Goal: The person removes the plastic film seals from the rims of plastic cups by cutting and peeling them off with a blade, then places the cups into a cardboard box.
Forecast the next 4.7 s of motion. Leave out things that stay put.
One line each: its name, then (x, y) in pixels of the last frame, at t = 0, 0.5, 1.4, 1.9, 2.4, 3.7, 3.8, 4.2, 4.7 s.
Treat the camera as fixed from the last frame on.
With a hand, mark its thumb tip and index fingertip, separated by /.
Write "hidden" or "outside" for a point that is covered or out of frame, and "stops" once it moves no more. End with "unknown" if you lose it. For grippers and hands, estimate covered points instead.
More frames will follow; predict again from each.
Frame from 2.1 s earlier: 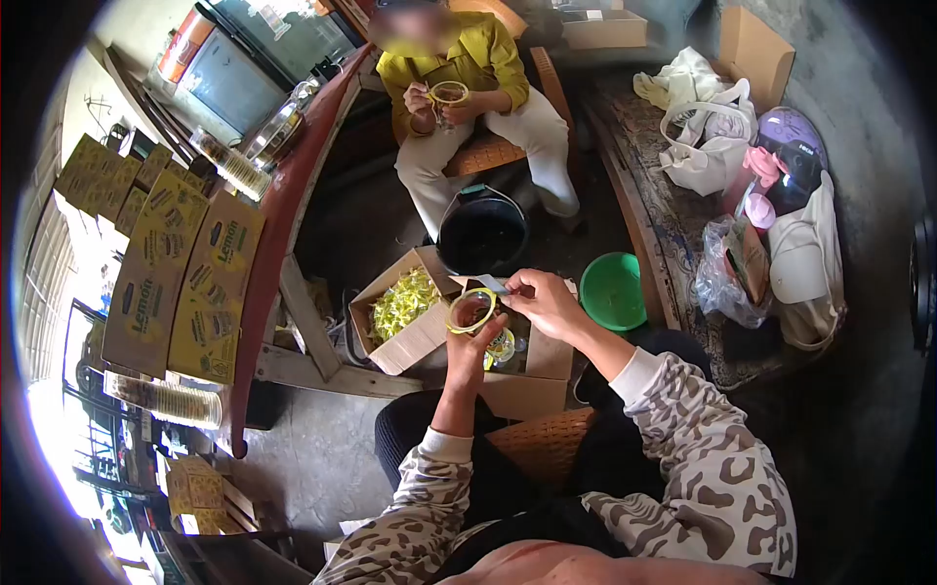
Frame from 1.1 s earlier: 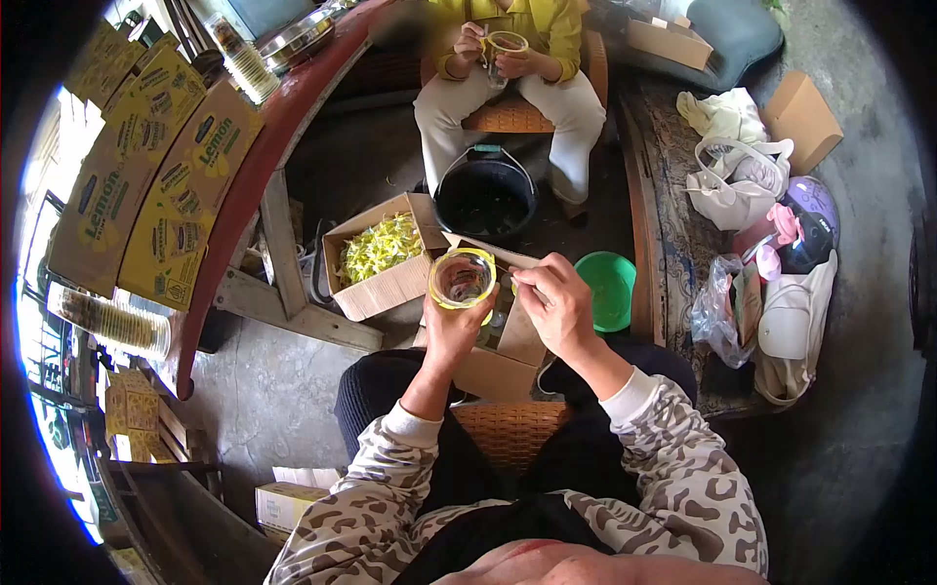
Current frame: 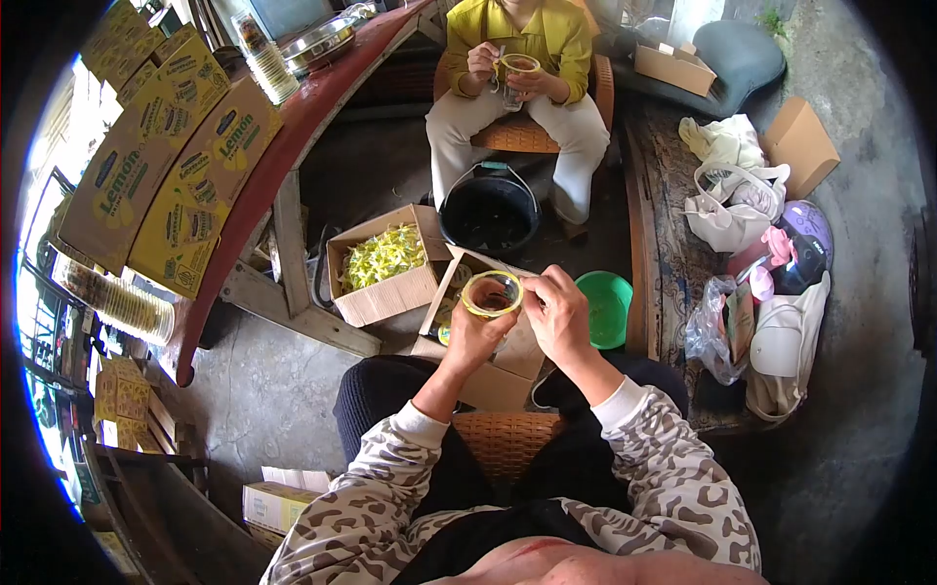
clear plastic cup with yellow rim: (492, 295) (483, 287) (482, 281) (459, 273) (465, 275) (467, 278) (467, 277) (454, 258) (429, 228)
small metal blade: (521, 287) (521, 283) (521, 263) (509, 306) (520, 341) stops
left hand: (514, 309)/(501, 286) (509, 301)/(495, 282) (507, 299)/(468, 256) (485, 287)/(439, 247) (489, 293)/(448, 249) (487, 295)/(454, 254) (487, 295)/(454, 254) (474, 276)/(439, 232) (449, 243)/(412, 207)
right hand: (527, 290)/(526, 285) (527, 289)/(528, 284) (530, 283)/(535, 264) (518, 312)/(523, 297) (521, 344)/(528, 334) (591, 329)/(593, 330) (589, 330)/(591, 332) (594, 320)/(599, 317) (548, 323)/(551, 319)

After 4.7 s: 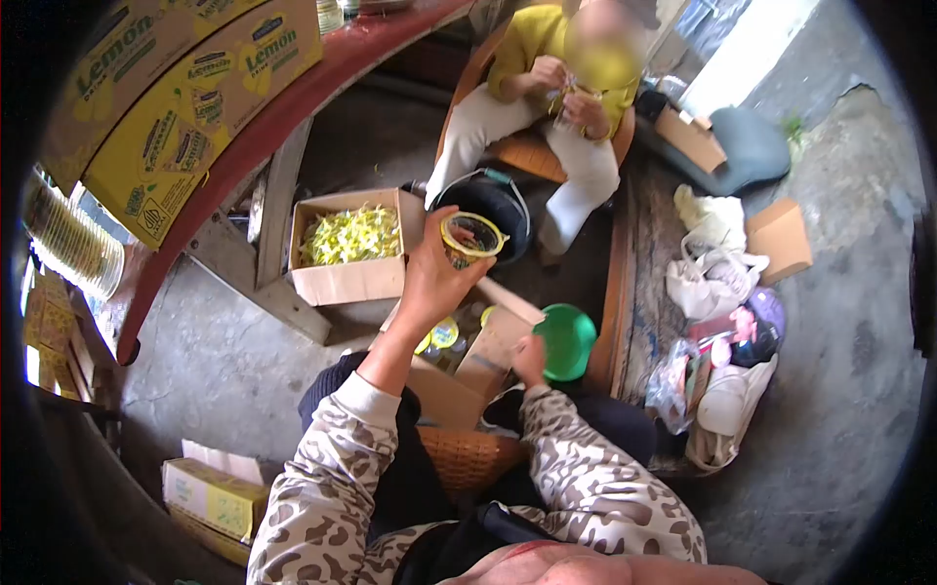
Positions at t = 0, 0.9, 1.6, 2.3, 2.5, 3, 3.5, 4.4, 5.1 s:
clear plastic cup with yellow rim: (470, 238) (479, 238) (448, 251) (472, 287) (477, 293) (465, 284) (493, 274) (516, 281) (524, 287)
small metal blade: (490, 364) (480, 363) (490, 289) (553, 329) (561, 340) (548, 341) (576, 260) (571, 289) (568, 310)
left hand: (487, 261)/(456, 209) (498, 265)/(463, 210) (471, 270)/(435, 221) (492, 308)/(462, 256) (496, 312)/(470, 263) (487, 304)/(449, 249) (509, 290)/(490, 245) (529, 302)/(511, 244) (539, 305)/(515, 256)
right hand: (515, 347)/(518, 343) (485, 366)/(491, 358) (498, 296)/(502, 288) (556, 339)/(561, 333) (564, 349)/(568, 343) (549, 345)/(553, 341) (570, 272)/(579, 267) (570, 303)/(577, 297) (564, 314)/(571, 307)

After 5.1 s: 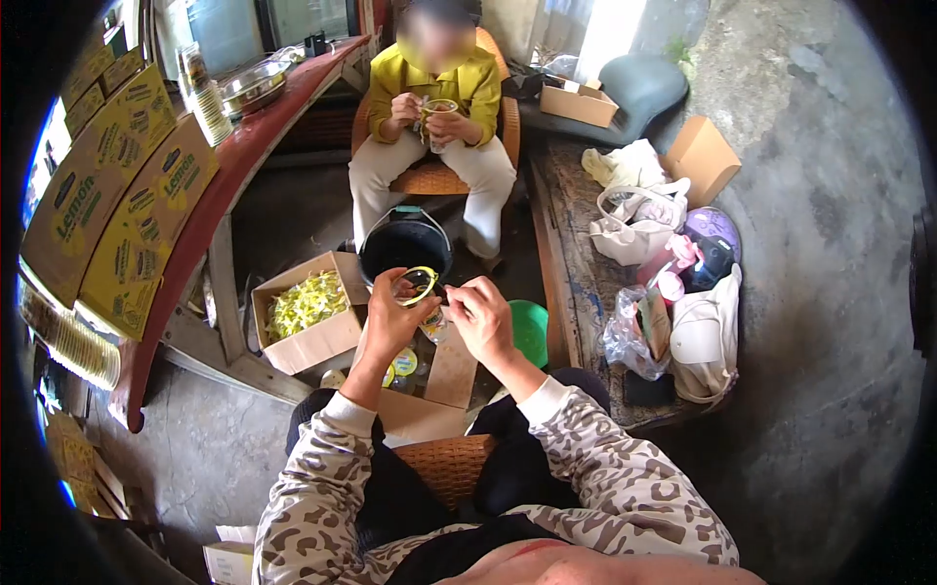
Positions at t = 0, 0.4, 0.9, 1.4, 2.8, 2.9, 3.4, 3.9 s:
clear plastic cup with yellow rim: (417, 291) (425, 293) (429, 291) (432, 291) (429, 303) (431, 304) (431, 302) (438, 305)
left hand: (434, 302)/(402, 269) (439, 302)/(408, 270) (446, 302)/(415, 268) (451, 305)/(422, 266) (441, 324)/(427, 277) (441, 324)/(429, 276) (438, 325)/(430, 274) (442, 328)/(436, 274)

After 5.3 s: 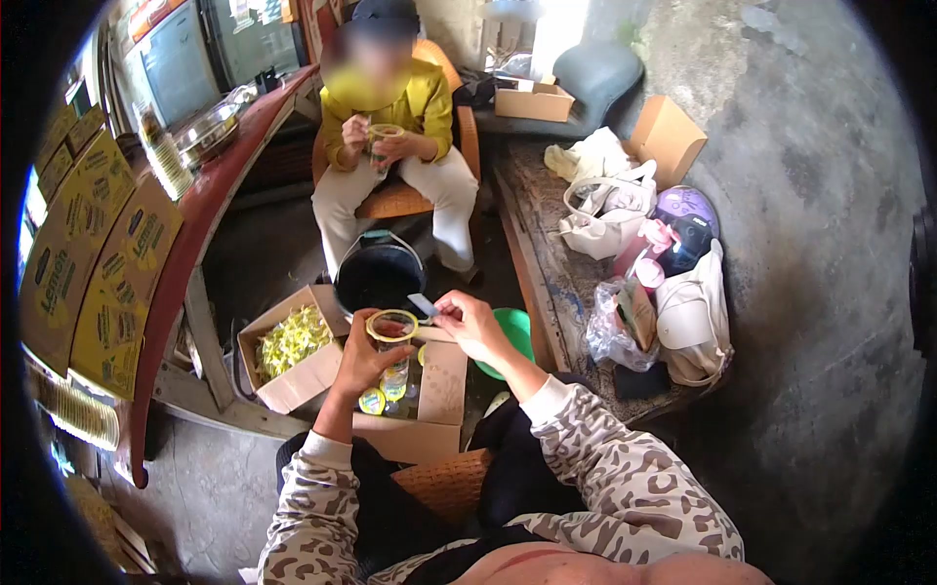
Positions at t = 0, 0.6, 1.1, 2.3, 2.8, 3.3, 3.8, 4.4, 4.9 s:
clear plastic cup with yellow rim: (391, 332) (376, 325) (377, 326) (399, 334) (382, 330) (392, 334) (400, 345) (397, 329) (361, 318)
small metal blade: (423, 306) (419, 301) (411, 319) (409, 308) (414, 302) (413, 309) (416, 308) (454, 280) (453, 312)
left hand: (410, 350)/(383, 312) (396, 339)/(376, 303) (396, 340)/(379, 308) (422, 344)/(401, 325) (401, 337)/(388, 317) (408, 344)/(382, 303) (409, 344)/(395, 320) (391, 331)/(387, 316) (370, 330)/(360, 318)
right hand: (436, 319)/(438, 310) (433, 312)/(432, 305) (424, 331)/(419, 323) (422, 328)/(424, 321) (424, 320)/(426, 311) (419, 326)/(421, 317) (426, 320)/(428, 315) (465, 293)/(467, 284) (468, 318)/(467, 311)

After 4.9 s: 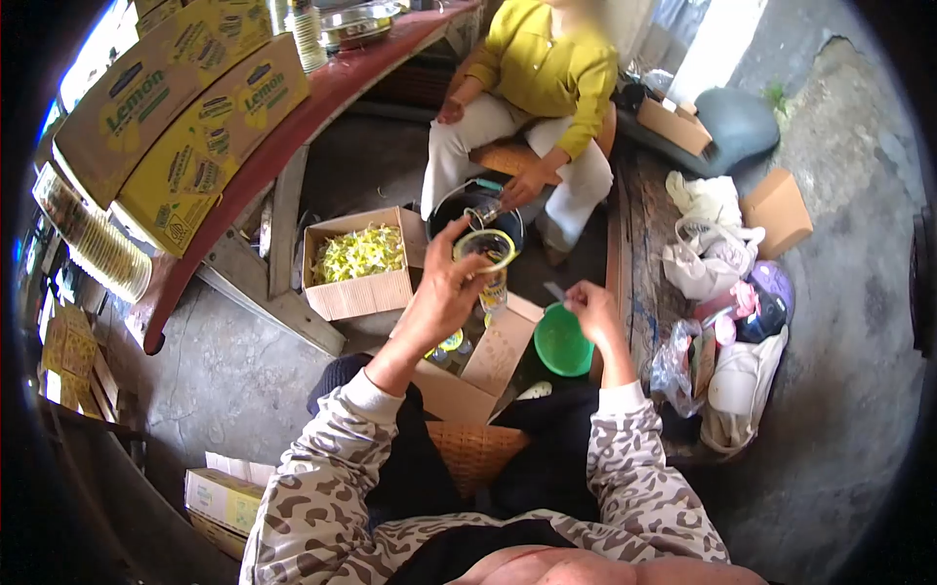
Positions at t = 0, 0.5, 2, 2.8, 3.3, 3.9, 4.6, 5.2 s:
clear plastic cup with yellow rim: (488, 263) (490, 261) (493, 273) (508, 287) (509, 287) (514, 285) (518, 283) (504, 284)
small metal blade: (556, 291) hidden (546, 287) (519, 275) (525, 282) (546, 266) (536, 277) (540, 266)
left hand: (491, 279)/(486, 264) (497, 274)/(491, 263) (501, 283)/(503, 273) (512, 294)/(511, 286) (510, 295)/(511, 287) (515, 301)/(517, 289) (514, 303)/(519, 253) (516, 304)/(497, 262)
right hand: (568, 302)/(570, 296) (454, 329)/(453, 324) (556, 291)/(556, 287) (535, 295)/(537, 286) (539, 294)/(541, 286) (546, 282)/(549, 275) (538, 291)/(541, 285) (544, 284)/(548, 278)

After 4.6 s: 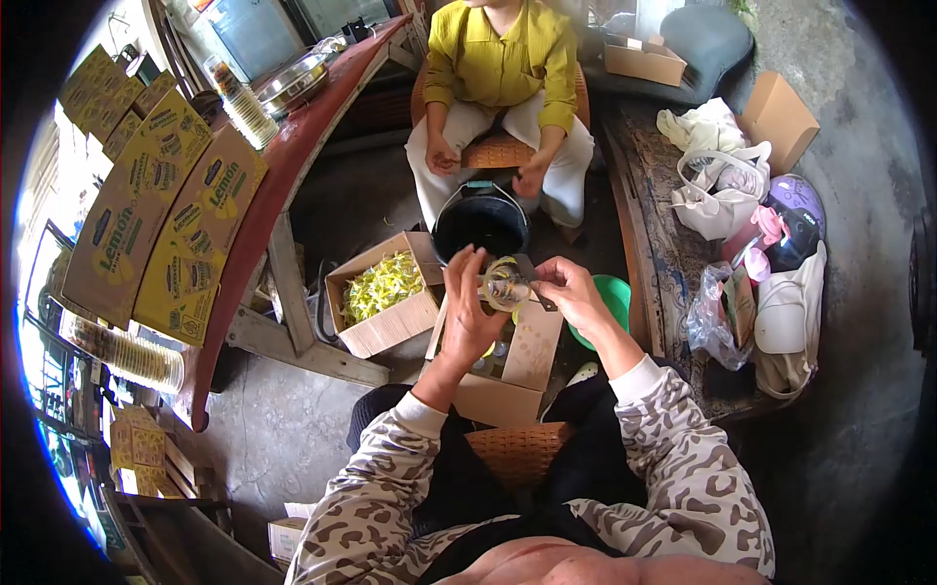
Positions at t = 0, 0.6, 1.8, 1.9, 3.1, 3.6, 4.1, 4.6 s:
clear plastic cup with yellow rim: (504, 285) (493, 288) (489, 291) (482, 289) (493, 281) (489, 292) (496, 301) (510, 297)
small metal blade: (527, 271) (527, 259) (518, 267) (517, 268) (518, 265) (503, 283) (509, 287) (519, 263)
left hand: (508, 305)/(492, 256) (510, 305)/(480, 269) (511, 304)/(492, 278) (507, 300)/(479, 274) (489, 294)/(485, 287) (493, 296)/(489, 289) (501, 301)/(497, 294) (510, 309)/(511, 300)
right hand: (532, 285)/(534, 277) (536, 277)/(539, 268) (533, 283)/(535, 278) (533, 283)/(534, 275) (537, 279)/(537, 272) (522, 298)/(519, 289) (519, 300)/(517, 291) (530, 281)/(533, 273)

